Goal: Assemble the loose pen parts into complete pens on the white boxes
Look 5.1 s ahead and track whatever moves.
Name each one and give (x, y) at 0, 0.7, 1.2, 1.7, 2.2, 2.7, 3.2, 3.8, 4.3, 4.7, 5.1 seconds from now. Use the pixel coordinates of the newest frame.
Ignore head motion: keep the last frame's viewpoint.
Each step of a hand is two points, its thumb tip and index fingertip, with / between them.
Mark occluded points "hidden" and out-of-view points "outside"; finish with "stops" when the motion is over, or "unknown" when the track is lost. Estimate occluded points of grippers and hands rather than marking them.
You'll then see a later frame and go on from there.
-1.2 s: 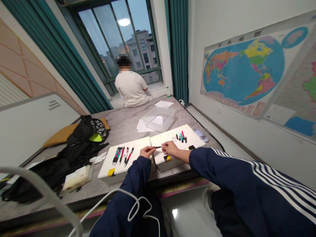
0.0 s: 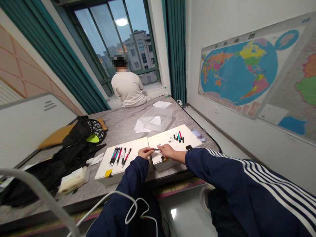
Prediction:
right hand: (158, 146)/(160, 153) (160, 145)/(163, 148) (182, 146)/(181, 141) (180, 145)/(181, 142) (167, 142)/(167, 143) (157, 144)/(159, 142) (153, 149)/(154, 147) (169, 144)/(169, 144) (169, 150)/(168, 150) (167, 146)/(167, 147) (167, 149)/(167, 149)

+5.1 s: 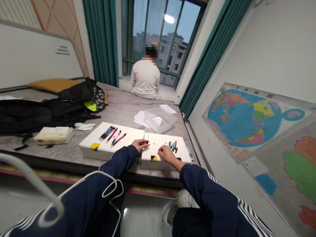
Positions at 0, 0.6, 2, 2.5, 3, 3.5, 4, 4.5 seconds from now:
thin pen refill with dark end: hidden hidden hidden hidden (168, 144) (158, 137) stops
right hand: (160, 151)/(159, 151) (162, 147)/(163, 149) (172, 147)/(172, 147) (172, 147)/(171, 147) (171, 145)/(168, 144) (163, 135)/(163, 134) (163, 137)/(163, 136) (165, 136)/(165, 135)

